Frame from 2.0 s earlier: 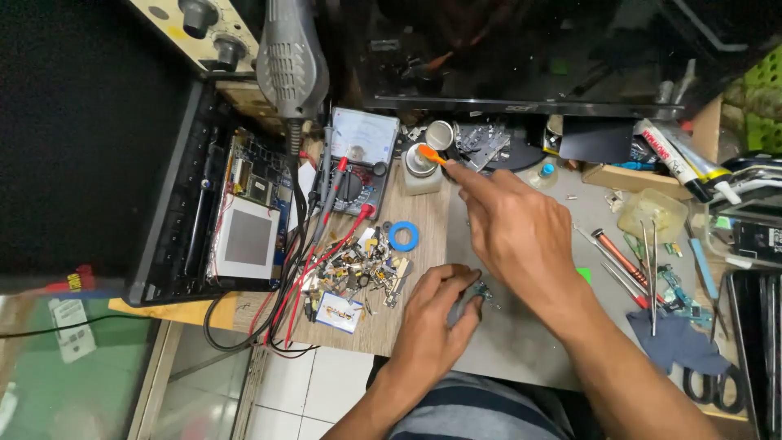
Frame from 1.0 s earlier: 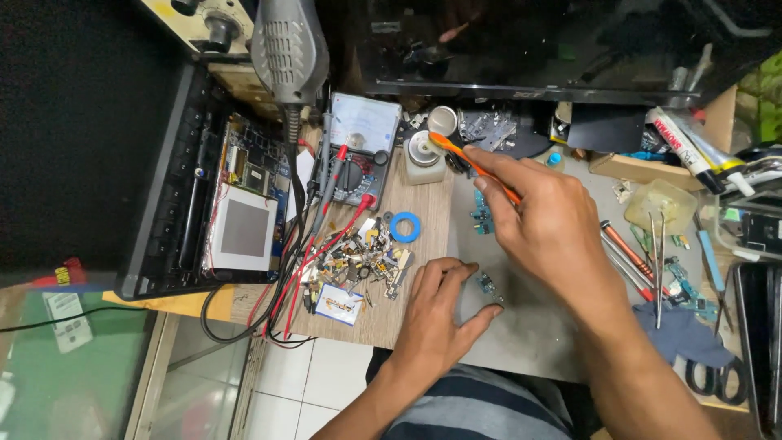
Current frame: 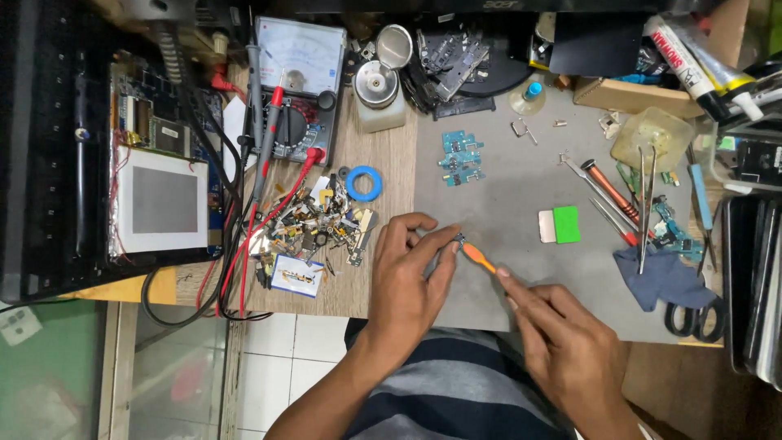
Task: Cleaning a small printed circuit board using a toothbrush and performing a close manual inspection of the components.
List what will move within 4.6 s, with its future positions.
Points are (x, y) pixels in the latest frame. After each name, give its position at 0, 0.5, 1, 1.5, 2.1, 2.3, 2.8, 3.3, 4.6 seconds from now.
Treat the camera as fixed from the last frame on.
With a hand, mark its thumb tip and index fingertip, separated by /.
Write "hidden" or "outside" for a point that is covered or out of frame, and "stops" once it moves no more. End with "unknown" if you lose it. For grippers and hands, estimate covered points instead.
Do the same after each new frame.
orange toothbrush: (512, 285) (510, 286) (517, 284) (517, 280) (518, 270) (522, 279) (525, 286) (513, 272) (504, 265)
left hand: (454, 246)/(458, 225) (446, 247)/(457, 225) (448, 247)/(459, 226) (447, 245)/(461, 226) (447, 243)/(461, 226) (449, 244)/(463, 228) (446, 243)/(462, 226) (445, 245)/(460, 228) (431, 241)/(458, 226)
right hand: (519, 307)/(505, 270) (518, 308)/(500, 273) (530, 305)/(508, 269) (532, 304)/(507, 264) (522, 290)/(501, 255) (533, 302)/(510, 267) (540, 308)/(510, 273) (518, 288)/(498, 256) (512, 280)/(487, 250)

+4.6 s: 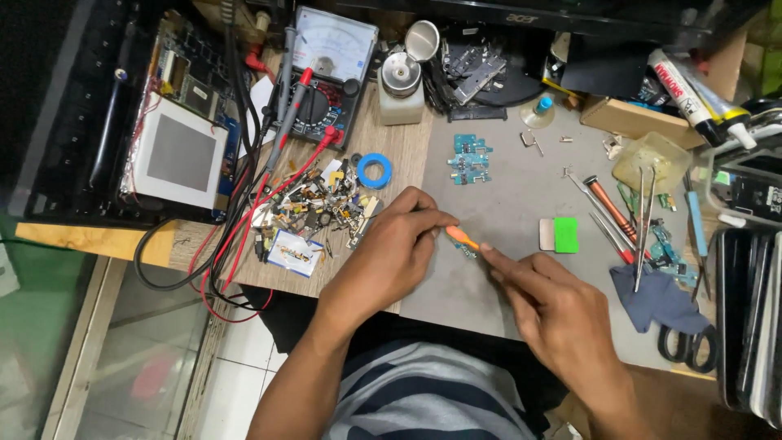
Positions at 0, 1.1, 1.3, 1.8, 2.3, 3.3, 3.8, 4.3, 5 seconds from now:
orange toothbrush: (500, 265) (510, 285) (499, 271) (510, 280) (505, 272) (520, 277) (516, 272) (524, 284) (531, 288)
left hand: (431, 230)/(459, 220) (456, 232)/(444, 225) stops
right hand: (506, 283)/(484, 249) (523, 305)/(499, 269) (503, 292)/(485, 259) (524, 304)/(498, 265) (516, 291)/(492, 255) (530, 297)/(507, 263) (527, 292)/(502, 258) (533, 307)/(511, 271) (546, 310)/(517, 278)

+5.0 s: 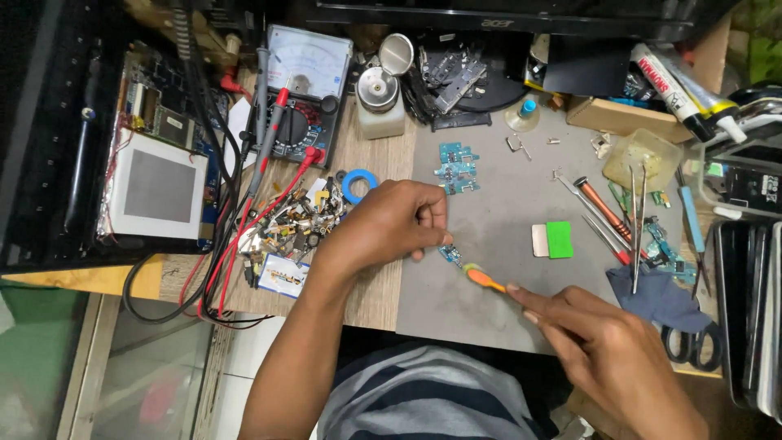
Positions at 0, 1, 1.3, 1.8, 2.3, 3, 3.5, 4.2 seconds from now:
orange toothbrush: (527, 297) (516, 291) (519, 292) (499, 272) (521, 292) (527, 288) (505, 270) (514, 281)
right hand: (543, 320)/(512, 287) (531, 309)/(502, 279) (530, 314)/(505, 285) (513, 290)/(483, 262) (537, 312)/(505, 285) (547, 309)/(514, 280) (512, 287)/(488, 260) (523, 299)/(495, 272)

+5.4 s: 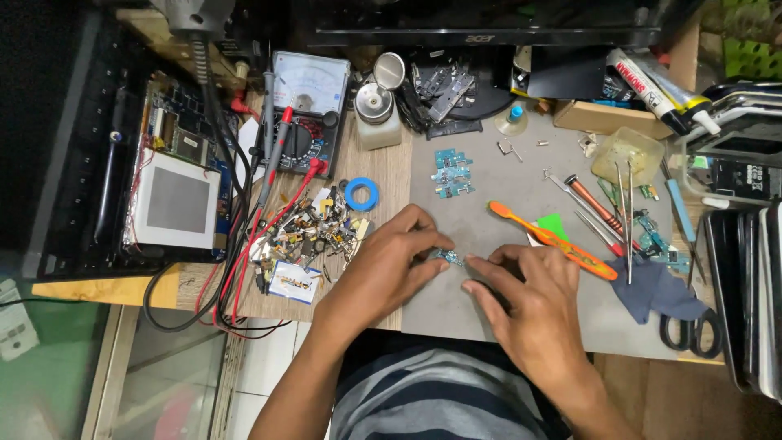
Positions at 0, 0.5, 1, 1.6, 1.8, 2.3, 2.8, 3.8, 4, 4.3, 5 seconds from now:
small blue circuit board: (450, 257) (459, 266) (473, 272) (476, 276) (473, 277) (478, 275) (485, 284) (491, 303) stops
left hand: (447, 265)/(454, 249) (452, 279)/(445, 273) (472, 283)/(477, 269) (475, 288)/(480, 267) (469, 285)/(472, 263) (479, 291)/(477, 273) (480, 291)/(484, 275) (493, 310)/(495, 299) (495, 313)/(498, 304) (498, 315)/(502, 312) (504, 311)/(495, 307)
right hand: (467, 284)/(468, 260) (480, 268)/(478, 270) (494, 276)/(487, 280) (499, 272)/(492, 280) (498, 278)/(491, 287) (512, 280)/(517, 233) (500, 293)/(498, 275) (512, 309)/(513, 300) (513, 309)/(513, 302) (512, 309)/(515, 303) (503, 298)/(510, 291)

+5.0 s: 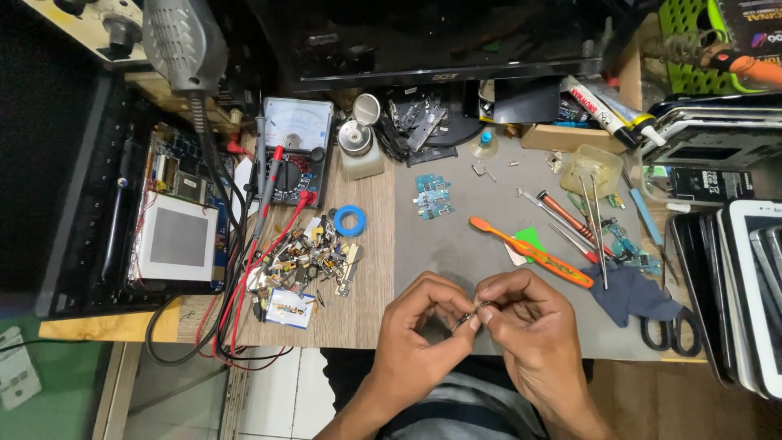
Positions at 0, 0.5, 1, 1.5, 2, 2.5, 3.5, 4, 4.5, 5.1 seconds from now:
small blue circuit board: (469, 315) (470, 316) (472, 320) (473, 312) (476, 302) stops
left hand: (479, 318)/(470, 313) (480, 317)/(471, 313) (475, 324)/(475, 317) (476, 317)/(475, 310) (463, 304)/(468, 300) (466, 312)/(469, 300) (474, 308)/(472, 289) stops
right hand: (482, 306)/(488, 300) (484, 309)/(488, 302) (482, 315)/(488, 308) (483, 308)/(489, 301) (484, 307)/(489, 301) (478, 310)/(487, 301) (499, 305)/(493, 296) stops

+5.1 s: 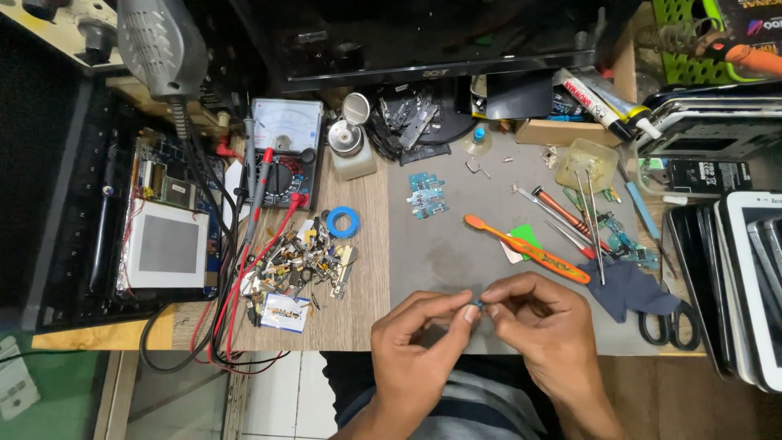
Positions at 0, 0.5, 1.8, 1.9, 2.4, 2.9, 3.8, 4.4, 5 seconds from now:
left hand: (472, 312)/(470, 296) (469, 311)/(469, 296) (457, 297)/(459, 286) (455, 298)/(456, 278) (468, 316)/(457, 292) (477, 322)/(469, 296) (478, 325)/(471, 299) (459, 306)/(447, 290) (464, 310)/(458, 276)
right hand: (490, 305)/(490, 301) (489, 308)/(487, 304) (480, 306)/(476, 288) (479, 306)/(480, 293) (492, 309)/(483, 299) (492, 309)/(494, 303) (494, 311)/(493, 308) (491, 311)/(484, 300) (483, 316)/(476, 284)

